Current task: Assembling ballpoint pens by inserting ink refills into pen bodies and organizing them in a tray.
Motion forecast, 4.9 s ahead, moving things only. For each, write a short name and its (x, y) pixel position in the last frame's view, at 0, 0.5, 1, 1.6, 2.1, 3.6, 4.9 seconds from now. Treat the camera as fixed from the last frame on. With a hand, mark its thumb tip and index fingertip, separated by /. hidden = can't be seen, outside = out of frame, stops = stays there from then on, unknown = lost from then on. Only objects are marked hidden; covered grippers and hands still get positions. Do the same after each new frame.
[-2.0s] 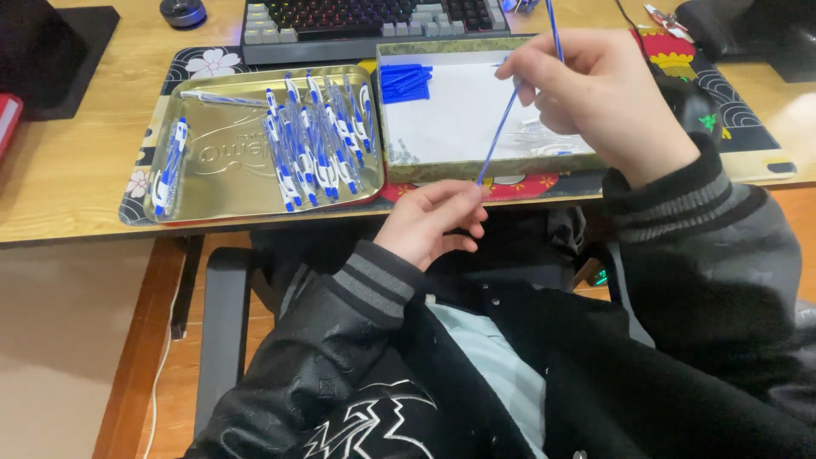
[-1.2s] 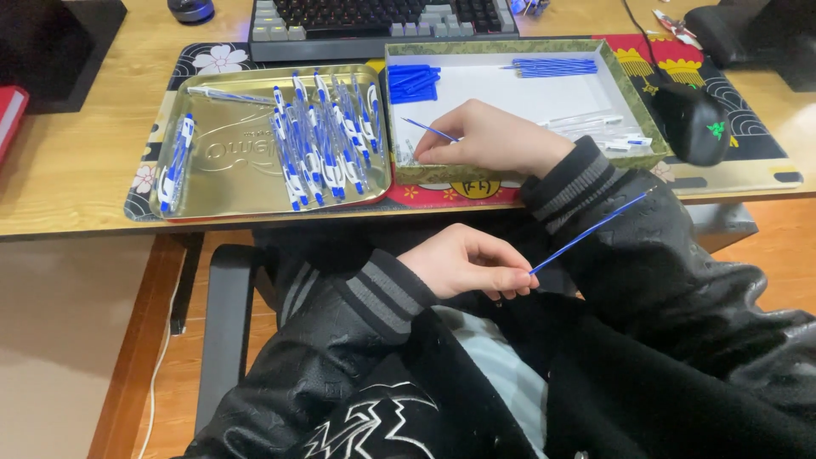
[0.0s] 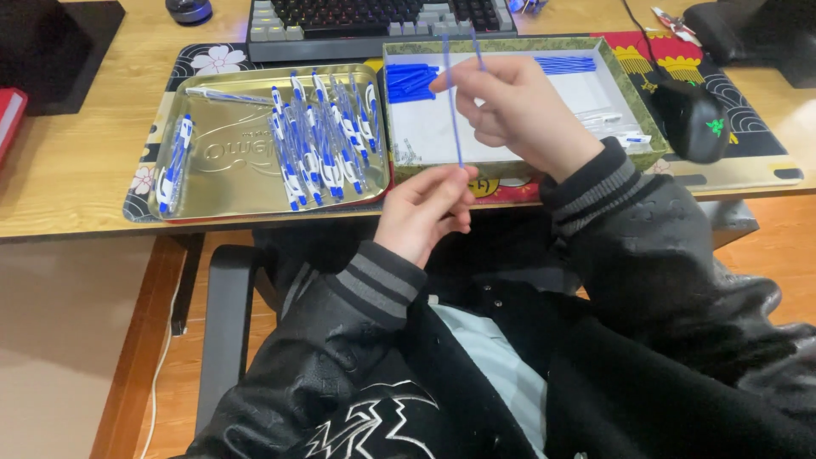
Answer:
blue ink refill: (478, 54) (477, 89) (572, 83) (554, 83) (577, 71) (584, 107) (665, 75)
blue ink refill: (453, 102) (456, 108) (552, 71) (548, 69) (545, 68) hidden hidden
left hand: (464, 177)/(480, 172) (462, 176)/(469, 168) (459, 177)/(469, 170) (457, 178)/(467, 170) (456, 172)/(467, 167) (370, 132)/(383, 122) (280, 153)/(271, 148)
right hand: (449, 81)/(432, 99) (450, 97)/(459, 106) (571, 85)/(581, 95) (570, 86)/(573, 82) (566, 73)/(571, 67) (570, 115)/(571, 107) (627, 81)/(608, 81)

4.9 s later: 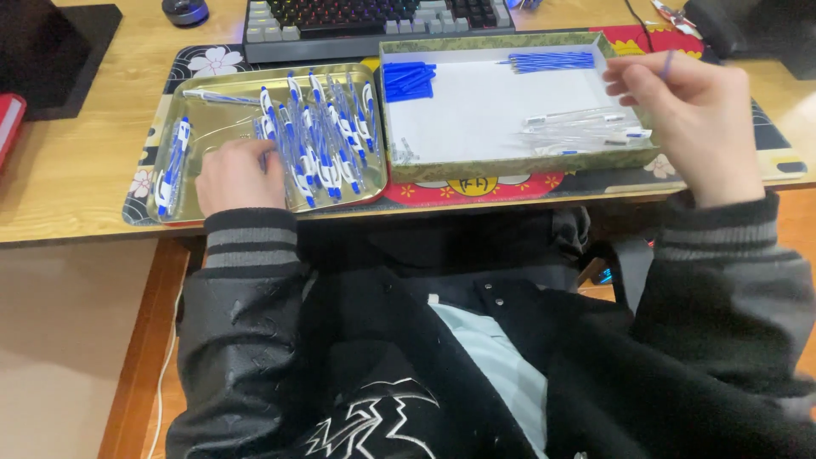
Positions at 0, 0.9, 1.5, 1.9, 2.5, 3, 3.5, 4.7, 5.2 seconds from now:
blue ink refill: (667, 66) (622, 140) (628, 140) (567, 182) (561, 196) (566, 168) (564, 165) (583, 178) (645, 132)
clear pen barrel with white clip: (260, 138) (501, 198) (487, 197) (484, 191) (485, 189) (486, 193) (497, 211) (496, 235) (502, 253)
blue pen plunger: hidden hidden (440, 141) (432, 141) (433, 143) (466, 151) (482, 164) (525, 196) (544, 164)
left hand: (279, 152)/(270, 147) (500, 211)/(513, 183) (476, 172)/(484, 155) (472, 170)/(478, 151) (473, 171)/(477, 151) (497, 189)/(490, 161) (511, 205)/(506, 183) (519, 235)/(512, 216) (520, 243)/(534, 231)
right hand: (628, 72)/(608, 73) (556, 156)/(541, 175) (602, 122)/(545, 154) (521, 173)/(494, 179) (515, 183)/(485, 174) (532, 164)/(503, 173) (530, 166)/(517, 209) (517, 204)/(510, 198) (558, 142)/(546, 152)

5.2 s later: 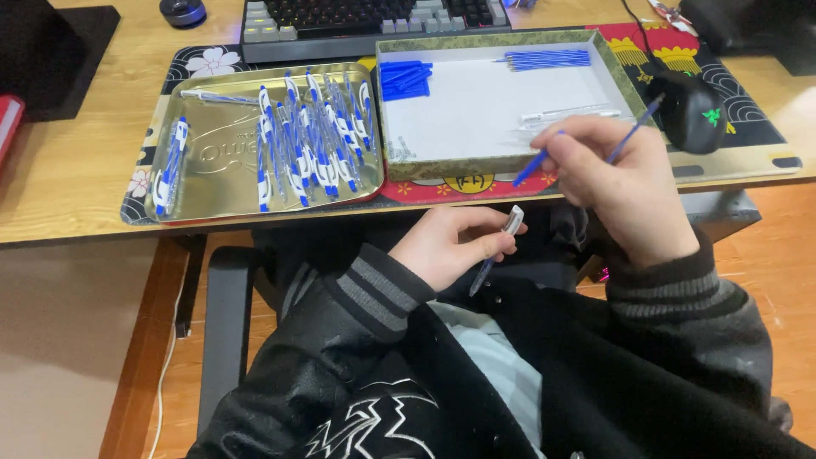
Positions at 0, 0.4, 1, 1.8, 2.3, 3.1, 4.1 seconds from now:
blue ink refill: (634, 130) (463, 101) (414, 47) (421, 73) (411, 71) (497, 98) hidden
clear pen barrel with white clip: (496, 251) (493, 253) (478, 245) (477, 247) (475, 246) (444, 131) (571, 28)
blue pen plunger: (535, 162) (451, 122) hidden hidden hidden (422, 88) (422, 88)
blue ink refill: hidden hidden hidden hidden hidden (437, 131) (463, 114)
left hand: (513, 241)/(527, 229) (510, 239)/(523, 230) (495, 235)/(507, 233) (489, 230)/(497, 215) (494, 233)/(495, 225) (390, 135)/(388, 123) (459, 179)/(469, 165)
right hand: (549, 141)/(538, 151) (469, 112)/(467, 118) (425, 74)/(430, 72) (409, 79)/(425, 101) (403, 84)/(407, 97) (471, 144)/(445, 115) (585, 36)/(566, 43)

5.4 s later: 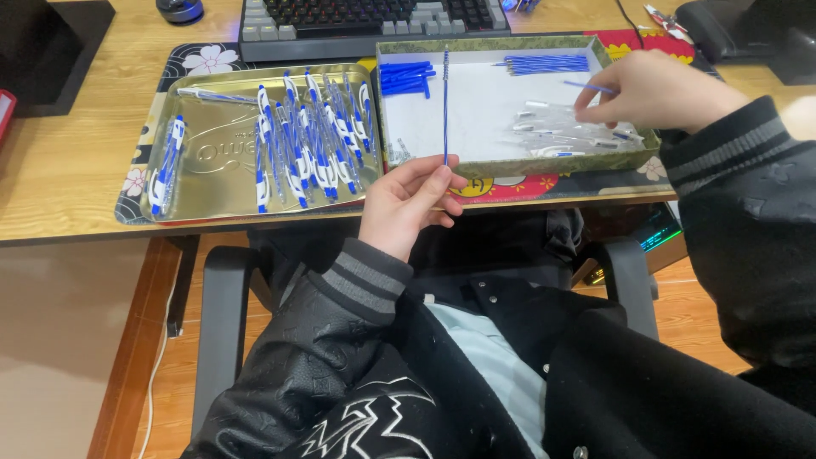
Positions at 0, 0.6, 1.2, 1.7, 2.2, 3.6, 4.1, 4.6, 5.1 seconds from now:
blue ink refill: (593, 88) (601, 96) (533, 78) (437, 118) (418, 126) (555, 43) (545, 70) (582, 41) (546, 86)
clear pen barrel with white clip: (569, 110) (571, 110) (569, 101) (565, 90) stops
blue ink refill: (446, 108) (452, 110) (486, 141) (544, 220) (546, 223) (560, 50) (532, 66) (537, 65) hidden
left hand: (449, 171)/(458, 157) (453, 175)/(462, 161) (475, 199)/(486, 193) (508, 264)/(517, 264) (509, 266)/(519, 261) (479, 259)/(483, 258) stops
right hand: (579, 112)/(582, 116) (595, 113)/(596, 123) (512, 100)/(519, 132) (427, 138)/(432, 145) (406, 161)/(410, 157) (548, 57)/(558, 56) (559, 72)/(572, 79) (580, 51)/(600, 66) (556, 74)/(576, 76)

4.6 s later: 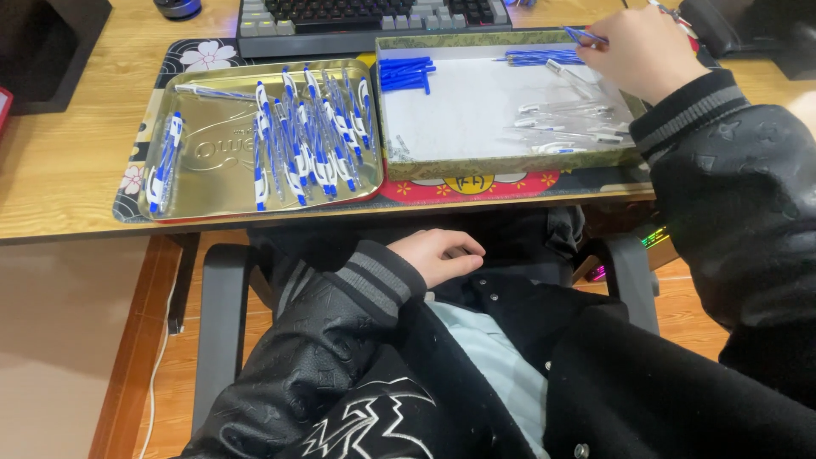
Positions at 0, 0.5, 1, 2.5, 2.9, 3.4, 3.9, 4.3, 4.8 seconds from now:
blue ink refill: (584, 34) (547, 80) (530, 85) (544, 45) (545, 57) (541, 56) (576, 28) (697, 93) (677, 114)
left hand: (481, 259)/(482, 257) (481, 260)/(483, 258) (483, 261)/(484, 259) (482, 261)/(483, 260) (482, 262)/(483, 260) (484, 264)/(484, 261) (461, 209)/(477, 200) (264, 141)/(253, 128) (260, 148)/(264, 148)
right hand: (582, 44)/(603, 59) (558, 68)/(578, 70) (543, 83)/(545, 77) (543, 47)/(551, 39) (554, 62)/(567, 54) (547, 59)/(566, 66) (567, 32)/(569, 48) (648, 107)/(624, 122) (635, 119)/(610, 134)

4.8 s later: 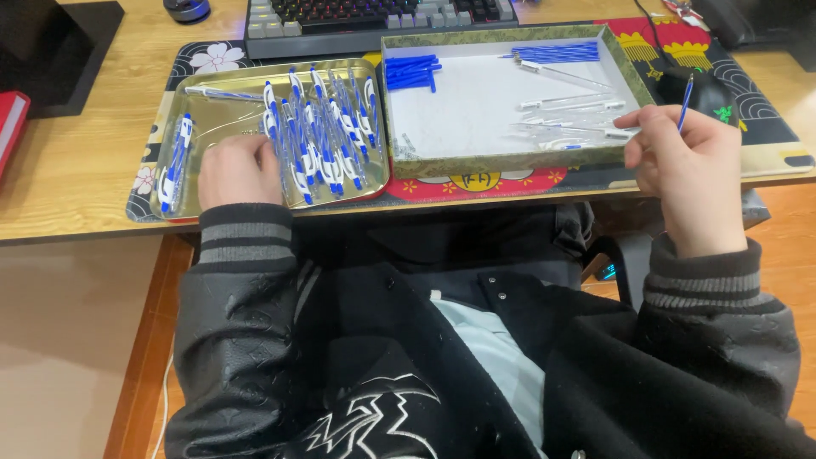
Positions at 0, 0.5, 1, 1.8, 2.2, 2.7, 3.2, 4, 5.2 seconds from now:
blue ink refill: (685, 105) (661, 111) (664, 110) (660, 134) (615, 163) (590, 187) (575, 199) (575, 174) (631, 85)
clear pen barrel with white clip: (259, 157) (252, 149) (253, 150) (370, 106) (448, 160) (495, 198) (482, 189) (490, 192) (490, 238)
blue pen plunger: hidden hidden hidden (292, 115) (377, 139) (435, 159) (427, 155) (465, 167) (535, 108)
left hand: (265, 145)/(269, 146) (265, 158)/(252, 147) (266, 175)/(238, 161) (361, 107)/(364, 96) (424, 143)/(438, 142) (485, 169)/(487, 169) (473, 167)/(472, 157) (509, 195)/(501, 187) (509, 228)/(519, 211)
right hand: (642, 111)/(617, 127) (621, 119)/(597, 135) (623, 117)/(599, 134) (637, 107)/(567, 123) (597, 131)/(543, 156) (550, 165)/(514, 168) (524, 178)/(493, 178) (542, 160)/(511, 175) (542, 83)/(533, 90)

